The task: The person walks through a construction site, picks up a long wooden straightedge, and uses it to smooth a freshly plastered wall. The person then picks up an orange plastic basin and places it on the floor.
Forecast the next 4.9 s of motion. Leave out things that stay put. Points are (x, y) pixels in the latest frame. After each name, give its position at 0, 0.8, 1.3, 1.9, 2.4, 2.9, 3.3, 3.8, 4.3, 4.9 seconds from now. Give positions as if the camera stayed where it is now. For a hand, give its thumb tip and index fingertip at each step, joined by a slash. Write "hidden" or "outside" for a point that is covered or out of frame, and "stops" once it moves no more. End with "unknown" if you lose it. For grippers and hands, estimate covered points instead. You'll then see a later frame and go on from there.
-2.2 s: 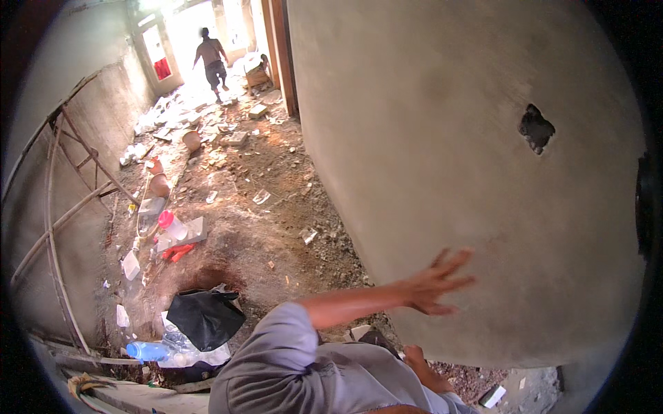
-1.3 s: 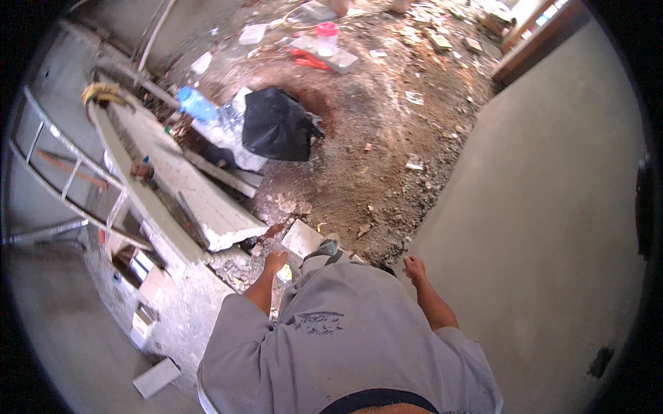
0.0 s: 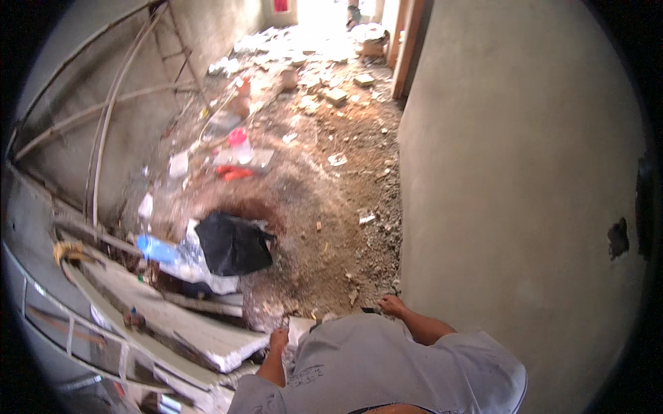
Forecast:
left hand: (288, 328)/(287, 335) (291, 320)/(289, 331) (294, 316)/(289, 325) (291, 321)/(288, 333) (290, 329)/(288, 334) (306, 358)/(305, 356) (315, 364)/(310, 368) (325, 373)/(307, 346) (342, 364)/(336, 337) (344, 358)/(342, 331)
right hand: (376, 302)/(381, 302) (381, 312)/(385, 315) (377, 310)/(384, 312) (380, 310)/(387, 314) (376, 303)/(382, 303) (381, 295)/(388, 298) (388, 294)/(395, 299) (394, 296)/(399, 302) (390, 298)/(395, 301) (384, 299)/(388, 300)

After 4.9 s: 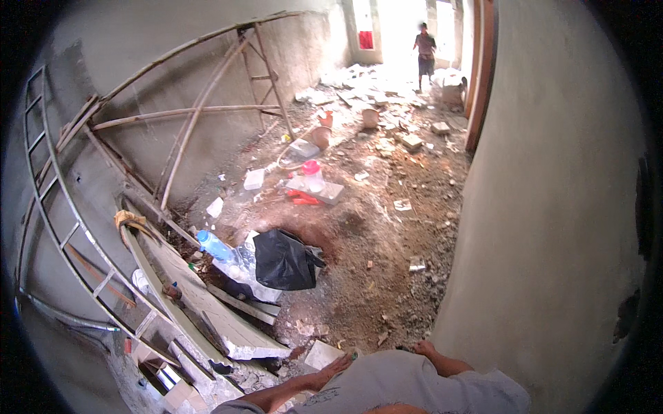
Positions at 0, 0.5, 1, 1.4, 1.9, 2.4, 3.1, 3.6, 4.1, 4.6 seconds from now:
left hand: (344, 384)/(353, 360) (342, 390)/(353, 360) (344, 388)/(353, 360) (344, 388)/(352, 362) (320, 396)/(329, 361) (316, 385)/(310, 393) (250, 393)/(258, 396) (268, 324)/(256, 317) (372, 291)/(367, 280) (380, 327)/(378, 320)
right hand: (408, 346)/(412, 348) (405, 343)/(411, 347) (407, 344)/(411, 347) (405, 345)/(410, 348) (410, 344)/(413, 346) (415, 342)/(419, 343) (346, 274)/(350, 278) (305, 277)/(307, 259) (581, 325)/(619, 314) unknown

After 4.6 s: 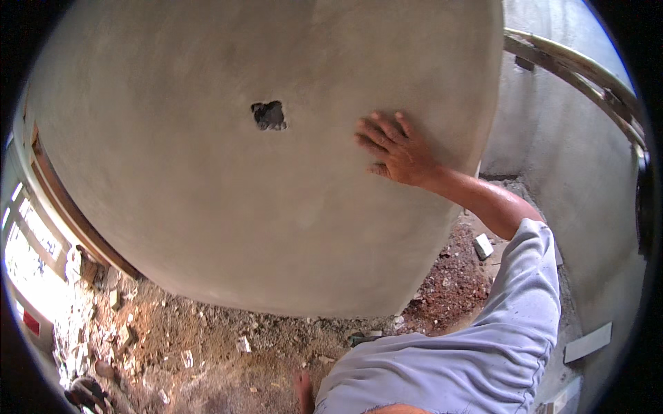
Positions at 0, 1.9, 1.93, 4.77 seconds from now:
left hand: (307, 368)/(301, 372) (308, 395)/(309, 401) (311, 396)/(311, 401) (303, 400)/(307, 406)
right hand: (369, 158)/(360, 126) (371, 231)/(370, 200) (365, 233)/(361, 203) unknown

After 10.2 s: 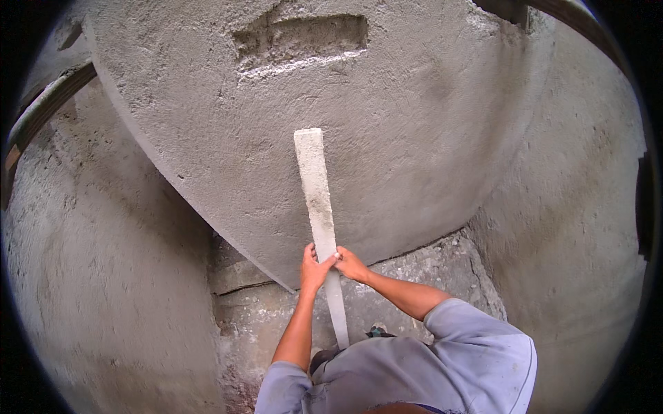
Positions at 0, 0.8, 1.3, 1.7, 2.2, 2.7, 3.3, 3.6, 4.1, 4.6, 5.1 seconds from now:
long pale wooden straightedge: (329, 269) (394, 221) (434, 123) (440, 73) (447, 116) (434, 144) (410, 173) (469, 166) (424, 187) (457, 184) (435, 216)
left hand: (334, 254)/(315, 245) (395, 214)/(410, 178) (200, 77)/(173, 59) (191, 88)/(166, 68) (177, 98)/(159, 81) (169, 91)/(147, 76) (173, 96)/(154, 80) (170, 100)/(150, 87) (167, 95)/(151, 79) (155, 99)/(142, 87) (175, 146)/(166, 137)
right hand: (328, 261)/(328, 253) (362, 249)/(396, 223) (417, 120)/(445, 106) (420, 54)/(440, 36) (424, 99)/(444, 84) (424, 138)/(446, 128) (409, 162)/(430, 154) (471, 149)/(488, 147) (428, 172)/(448, 167) (455, 166)/(471, 163) (456, 176)/(458, 169)

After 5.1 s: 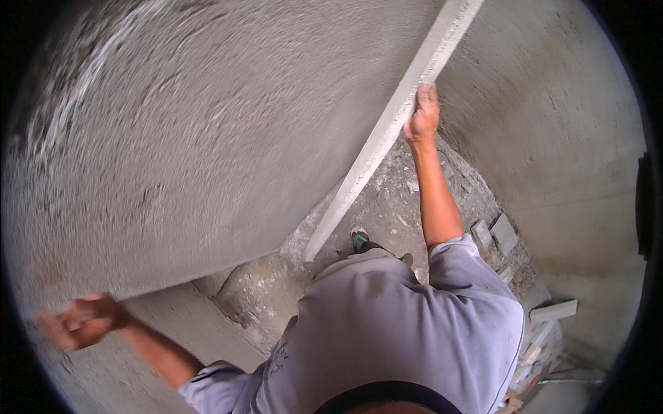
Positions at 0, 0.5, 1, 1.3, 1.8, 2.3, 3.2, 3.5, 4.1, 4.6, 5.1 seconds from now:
long pale wooden straightedge: (392, 122) (364, 168) (347, 155) (333, 158) (317, 152) (294, 147) (318, 140) (326, 149) (343, 155) (336, 167) (328, 155)
left hand: (73, 293)/(60, 303) (268, 283)/(291, 283) (259, 269)/(264, 263) (242, 264)/(246, 260) (220, 266)/(225, 260) (169, 308)/(175, 300) (196, 280)/(203, 271) (236, 243)/(240, 239) (224, 290)/(226, 285) (214, 292)/(221, 279) (203, 298)/(215, 287)
right hand: (423, 84)/(419, 72) (415, 112)/(404, 98) (404, 90)/(395, 84) (385, 93)/(381, 95) (374, 86)/(370, 91) (333, 103)/(338, 108) (364, 87)/(367, 97) (387, 88)/(387, 96) (409, 104)/(389, 95) (395, 106)/(383, 107) (376, 97)/(368, 96)

